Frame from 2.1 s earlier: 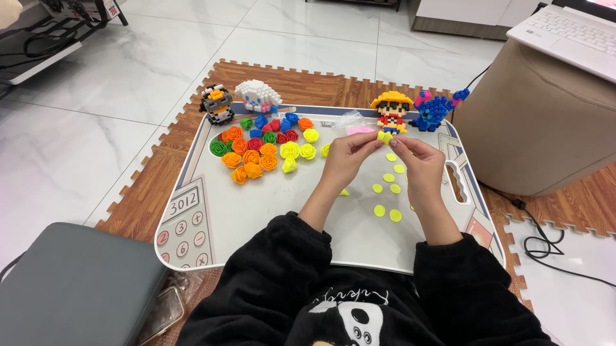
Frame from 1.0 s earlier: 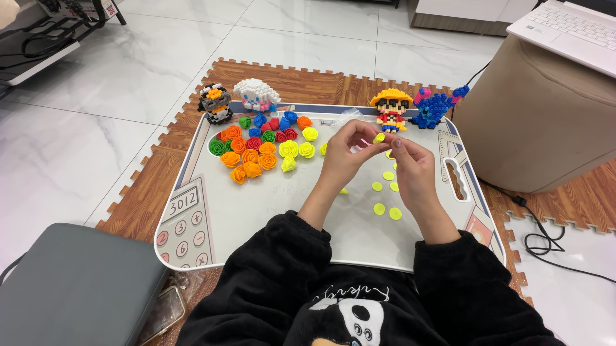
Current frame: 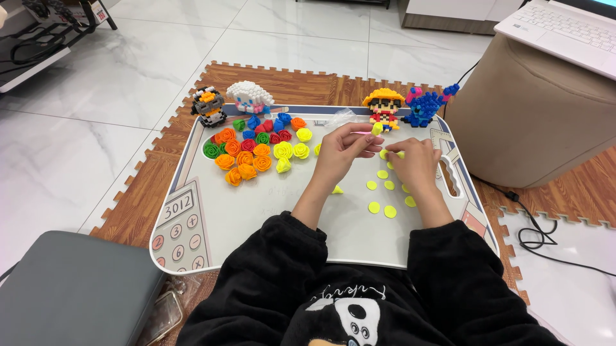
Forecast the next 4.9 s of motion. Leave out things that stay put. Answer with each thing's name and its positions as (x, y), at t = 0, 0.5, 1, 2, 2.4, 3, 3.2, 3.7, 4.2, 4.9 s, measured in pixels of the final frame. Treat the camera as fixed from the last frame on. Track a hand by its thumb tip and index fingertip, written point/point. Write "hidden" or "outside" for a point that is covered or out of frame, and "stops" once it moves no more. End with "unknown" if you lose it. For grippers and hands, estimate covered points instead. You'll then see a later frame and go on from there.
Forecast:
yellow clay disc: (383, 154) (383, 135) (383, 136) hidden hidden hidden hidden hidden hidden hidden
yellow clay disc: (391, 164) (391, 164) (391, 164) (391, 164) (391, 164) (391, 164) (392, 166) (389, 138) (382, 129) (380, 131)
right hand: (391, 154)/(389, 149) (391, 134)/(391, 129) (389, 135)/(389, 130) (385, 140)/(387, 131) (401, 137)/(398, 128) (403, 167)/(399, 161) (403, 170)/(398, 163) (396, 146)/(398, 140) (383, 137)/(387, 132) (378, 139)/(383, 133)

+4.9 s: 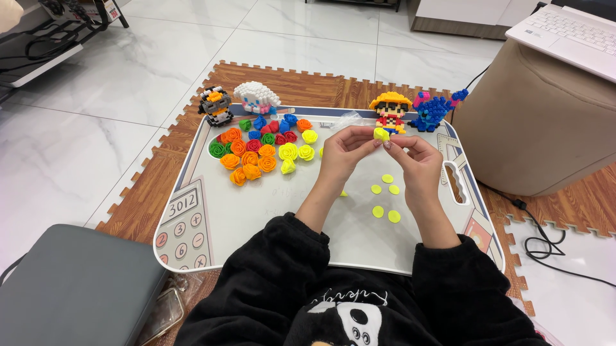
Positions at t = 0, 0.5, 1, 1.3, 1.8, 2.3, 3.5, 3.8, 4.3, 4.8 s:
yellow clay rose: (381, 135) (381, 139) (374, 133) (372, 130) (372, 125) (377, 130) (383, 135) (387, 138) stops
yellow clay disc: hidden hidden (423, 162) (423, 162) (422, 162) (399, 136) (388, 139) hidden hidden hidden
left hand: (382, 143)/(375, 129) (384, 150)/(382, 133) (380, 143)/(375, 130) (377, 139)/(372, 127) (367, 133)/(369, 122) (372, 139)/(371, 129) (377, 142)/(377, 131) (380, 145)/(380, 132) (382, 150)/(379, 130) (384, 150)/(381, 132)
right hand: (383, 144)/(388, 138) (386, 145)/(390, 137) (429, 137)/(427, 125) (433, 165)/(432, 158) (432, 169)/(429, 164) (403, 141)/(408, 136) (393, 146)/(395, 135) (389, 144)/(392, 131) stops

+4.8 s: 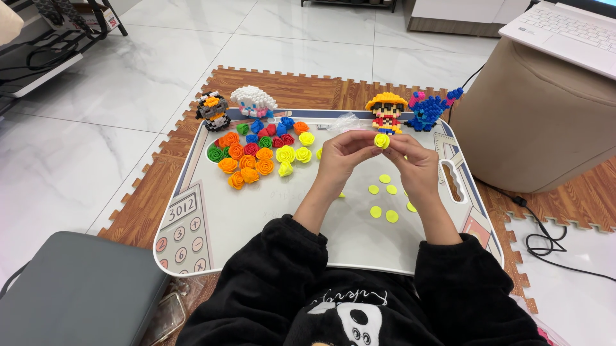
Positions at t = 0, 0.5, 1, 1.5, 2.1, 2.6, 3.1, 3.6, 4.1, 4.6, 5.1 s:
yellow clay rose: (382, 140) (382, 140) (375, 130) (374, 130) (375, 133) (374, 134) (376, 134) (376, 135) (379, 137) (374, 130) (373, 131)
yellow clay disc: (403, 160) (403, 160) (402, 159) (387, 139) (382, 138) (379, 139) hidden hidden hidden hidden hidden
left hand: (379, 150)/(376, 132) (379, 151)/(376, 136) (370, 140)/(368, 126) (368, 140)/(368, 126) (371, 141)/(370, 127) (369, 140)/(370, 128) (372, 142)/(372, 128) (373, 144)/(370, 129) (377, 147)/(373, 130) (368, 140)/(367, 125) (366, 137)/(366, 122)
right hand: (384, 149)/(385, 133) (391, 147)/(398, 123) (411, 165)/(408, 160) (386, 148)/(393, 143) (382, 146)/(388, 140) (382, 146)/(385, 136) (379, 141)/(384, 135) (387, 136)/(382, 133) (391, 136)/(385, 134) (422, 172)/(415, 167) (425, 173)/(421, 167)

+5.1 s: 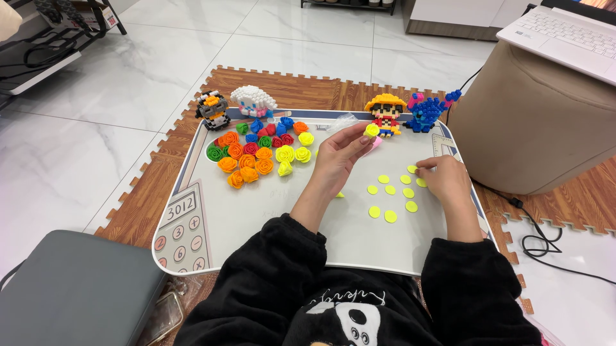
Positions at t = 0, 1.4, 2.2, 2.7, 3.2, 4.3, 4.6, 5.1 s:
yellow clay disc: (412, 169) (382, 132) (376, 136) hidden hidden hidden hidden hidden
yellow clay disc: (383, 179) (383, 179) (383, 179) (383, 179) (383, 179) (382, 163) (387, 136) (386, 136)
right hand: (423, 174)/(419, 168) (384, 139)/(389, 137) (376, 142)/(380, 138) (376, 142)/(382, 137) (375, 143)/(381, 137) (391, 168)/(389, 162) (392, 139)/(397, 131) (390, 137)/(397, 131)

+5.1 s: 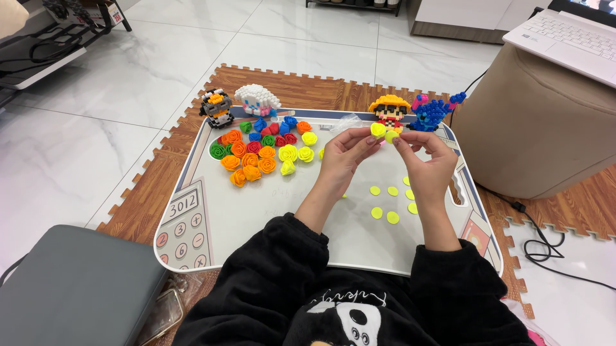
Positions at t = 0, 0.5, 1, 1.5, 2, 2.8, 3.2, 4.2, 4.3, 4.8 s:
yellow clay rose: (378, 130) (380, 132) (381, 133) (383, 135) (389, 143) (383, 135) stops
yellow clay disc: hidden hidden hidden hidden hidden (424, 184) (423, 184) (391, 140) stops
left hand: (373, 139)/(373, 127) (374, 140)/(374, 128) (373, 141)/(374, 130) (376, 144)/(376, 131) (382, 151)/(383, 135) (375, 145)/(376, 129) (369, 139)/(370, 125) (378, 145)/(378, 132) stops
right hand: (395, 138)/(402, 132) (386, 143)/(394, 135) (383, 141)/(390, 131) (389, 141)/(392, 128) (406, 134)/(399, 131) (425, 177)/(422, 169) (428, 186)/(424, 177) (394, 147)/(399, 141) (394, 149)/(399, 142) (393, 148)/(394, 137)

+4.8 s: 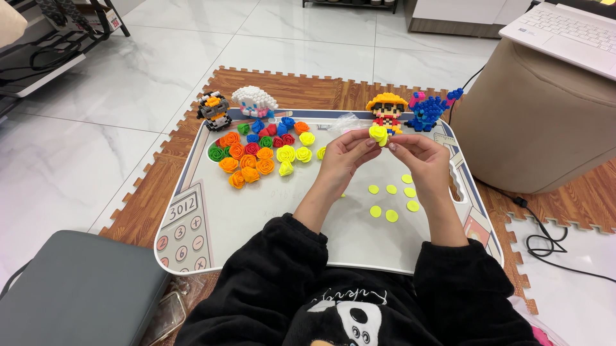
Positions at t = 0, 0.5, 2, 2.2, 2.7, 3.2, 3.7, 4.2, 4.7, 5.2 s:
yellow clay disc: (406, 179) (406, 179) (406, 179) (403, 178) (396, 145) (387, 140) (386, 138) (384, 139) hidden hidden
left hand: (373, 142)/(374, 130) (374, 143)/(374, 129) (366, 137)/(365, 121) (370, 141)/(371, 126) stops
right hand: (389, 146)/(391, 135) (383, 145)/(388, 137) (418, 182)/(413, 174) (412, 183)/(410, 175) (403, 149)/(410, 139) (392, 143)/(401, 135) (391, 142)/(399, 136) (386, 146)/(391, 136) (382, 144)/(390, 134) (379, 145)/(385, 134)

